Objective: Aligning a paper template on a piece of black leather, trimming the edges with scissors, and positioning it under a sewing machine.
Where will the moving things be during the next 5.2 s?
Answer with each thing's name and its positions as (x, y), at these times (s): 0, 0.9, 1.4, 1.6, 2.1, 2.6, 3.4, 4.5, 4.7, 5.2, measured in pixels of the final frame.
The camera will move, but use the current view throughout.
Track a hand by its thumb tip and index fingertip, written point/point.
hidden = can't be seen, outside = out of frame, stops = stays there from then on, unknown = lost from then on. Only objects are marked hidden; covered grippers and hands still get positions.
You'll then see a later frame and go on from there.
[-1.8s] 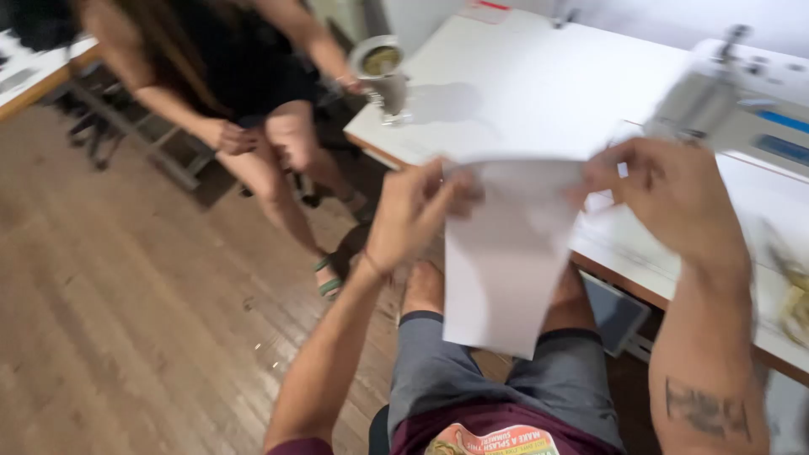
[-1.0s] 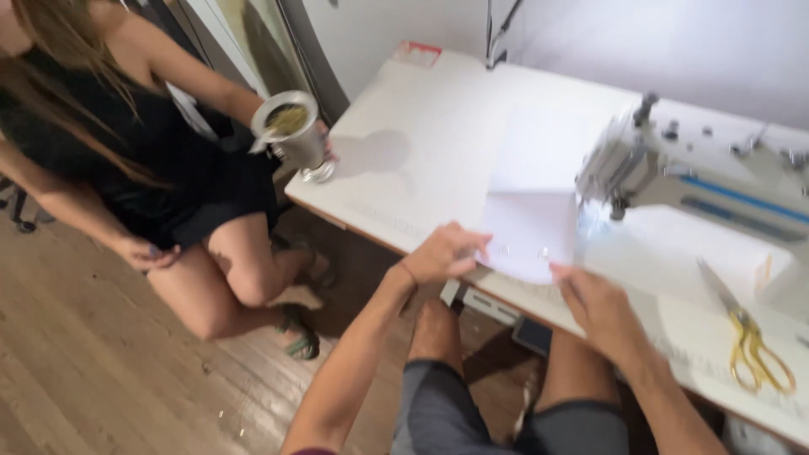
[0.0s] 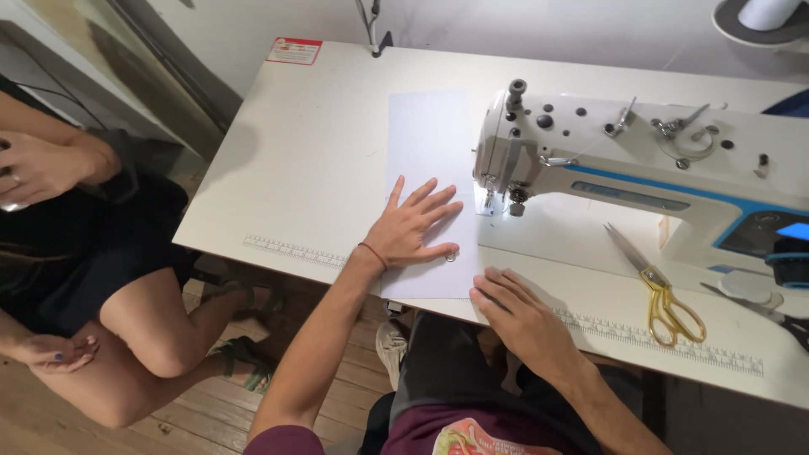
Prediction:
white rectangular sheet with metal eyelets: (431, 192) (449, 191) (449, 194) (452, 193) (447, 191) (446, 191) (445, 187) (447, 188) (445, 195) (451, 189)
left hand: (457, 251)/(464, 205) (465, 255)/(479, 208) (463, 257)/(477, 209) (467, 258)/(481, 209) (459, 259)/(473, 209) (459, 257)/(474, 208) (459, 251)/(470, 200) (465, 258)/(475, 207) (463, 264)/(474, 212) (466, 258)/(478, 206)
right hand: (486, 311)/(472, 295) (471, 330)/(473, 296) (470, 337)/(472, 294) (495, 257)/(509, 213) (486, 239)/(506, 205) (495, 216)/(544, 238) (470, 314)/(482, 269) (472, 307)/(472, 299) (472, 316)/(472, 307) (468, 317)/(472, 296)

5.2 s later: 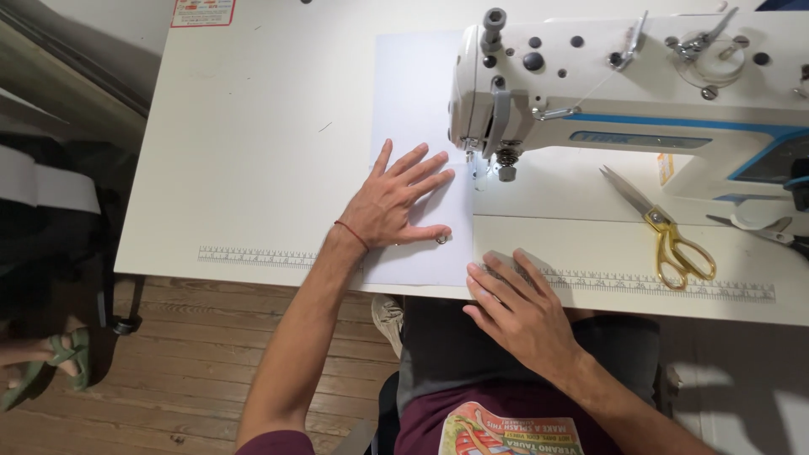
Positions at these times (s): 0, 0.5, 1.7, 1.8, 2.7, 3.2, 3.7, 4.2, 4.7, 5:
left hand: (451, 234)/(455, 172) (445, 232)/(453, 170) (446, 222)/(453, 165) (455, 221)/(464, 177) (470, 260)/(465, 182) (466, 245)/(465, 183) (465, 246)/(464, 184) (464, 249)/(464, 188) (465, 246)/(465, 183) (468, 242)/(468, 182)
right hand: (464, 302)/(465, 280) (459, 312)/(464, 280) (452, 317)/(458, 277) (453, 318)/(458, 277) (651, 258)/(687, 231) (707, 254)/(748, 220) (709, 235)/(711, 226) (706, 237)/(713, 225) (608, 277)/(633, 245) (468, 314)/(469, 278)

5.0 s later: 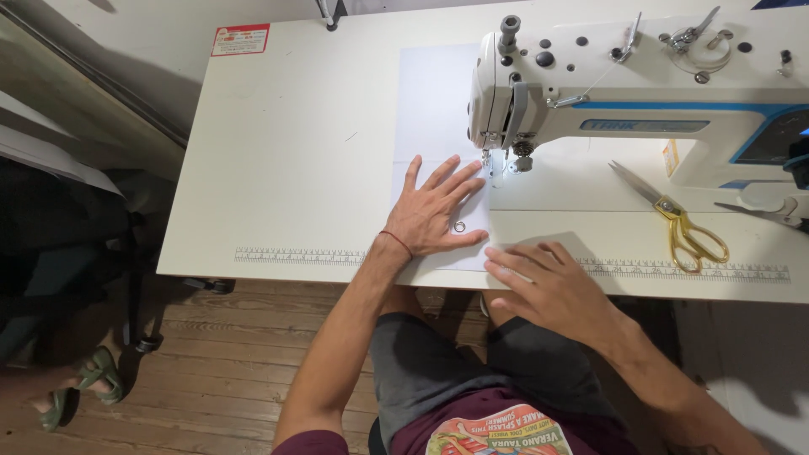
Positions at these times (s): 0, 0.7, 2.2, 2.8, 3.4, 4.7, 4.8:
white rectangular sheet with metal eyelets: (441, 157) (441, 145) (442, 111) (440, 106) (440, 98) (439, 70) (437, 70)
left hand: (485, 237)/(483, 183) (488, 225)/(479, 171) (489, 190)/(481, 133) (480, 211)/(479, 149) (478, 198)/(486, 133) (471, 170)/(485, 102) (472, 169)/(485, 100)
right hand: (489, 301)/(489, 268) (483, 290)/(485, 258) (487, 238)/(490, 225) (489, 229)/(482, 212) (486, 221)/(483, 201) (707, 230)/(756, 194) (700, 232)/(750, 195)

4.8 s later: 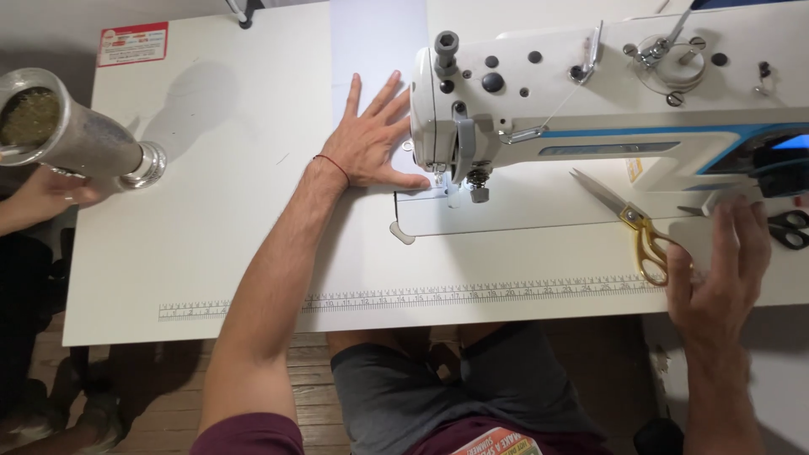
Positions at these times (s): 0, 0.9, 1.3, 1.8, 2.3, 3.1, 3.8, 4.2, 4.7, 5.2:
white rectangular sheet with metal eyelets: (378, 76) (374, 73) (374, 85) (363, 82) (313, 102) (296, 112) (308, 148) stops
gold-handled scissors: (635, 220) (635, 220) (637, 225) (665, 269) (462, 322) (412, 236) (434, 260) (399, 222) (369, 187) (378, 213)
left hand: (429, 188)/(436, 106) (428, 179)/(429, 104) (429, 178)/(435, 109) (418, 167)/(416, 105) (379, 191)/(370, 114) (381, 215)/(364, 142) (362, 136)/(354, 150) (348, 124)/(349, 129) (348, 127)/(349, 128) (343, 128)/(341, 115)
right hand: (674, 249)/(725, 208) (674, 250)/(695, 230) (650, 264)/(652, 239) (687, 308)/(705, 255) (494, 336)/(460, 363) (428, 242)/(414, 269) (458, 268)/(437, 296) (436, 217)/(396, 254) (404, 182)/(367, 216) (414, 213)/(387, 252)

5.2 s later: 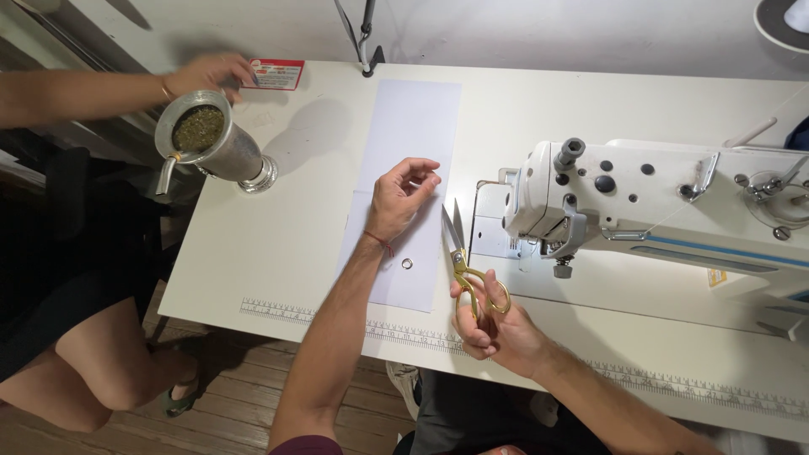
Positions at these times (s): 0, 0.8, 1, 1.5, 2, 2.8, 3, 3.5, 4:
white rectangular sheet with metal eyelets: (402, 192) (402, 192) (402, 192) (402, 192) (402, 192) (417, 239) (436, 296) (460, 374) (462, 341)
gold-handled scissors: (460, 265) (476, 265) (466, 275) (449, 236) (492, 322) (662, 282) stops
left hand: (436, 180)/(438, 168) (455, 190)/(454, 197) (441, 178)/(443, 183) (446, 176)/(443, 180) (386, 167)/(386, 174) (396, 370)/(424, 353) (487, 421)/(482, 423) (595, 428)/(594, 379) (516, 317)/(501, 263)
right hand: (491, 272)/(456, 301) (507, 276)/(468, 304) (496, 283)/(460, 315) (474, 238)/(436, 258) (503, 355)/(496, 362) (677, 350)/(681, 339) (597, 431)/(576, 429) (562, 321)/(546, 303) (506, 385)/(506, 356)

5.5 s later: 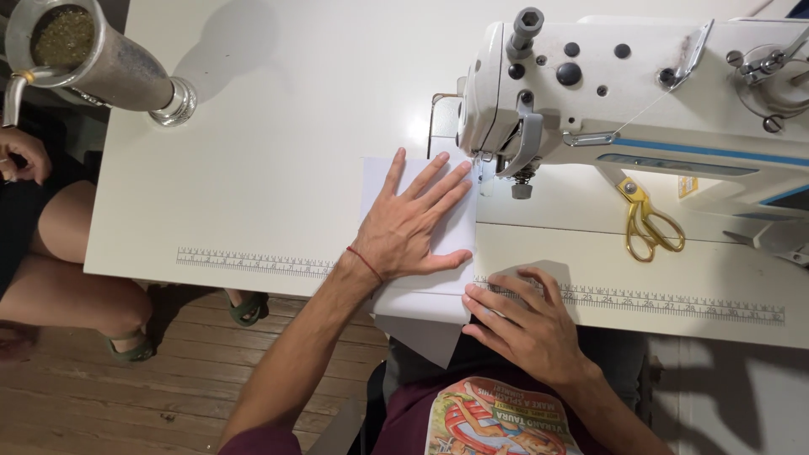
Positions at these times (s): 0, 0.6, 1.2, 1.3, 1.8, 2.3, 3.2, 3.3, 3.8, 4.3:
right hand: (461, 322)/(467, 300) (460, 326)/(464, 298) (457, 326)/(461, 297) (459, 327)/(461, 298) (538, 168)/(538, 158) (538, 178)/(556, 159) (719, 273)/(769, 249) (719, 264)/(744, 246) (720, 258)/(745, 241) (523, 314)/(528, 293)

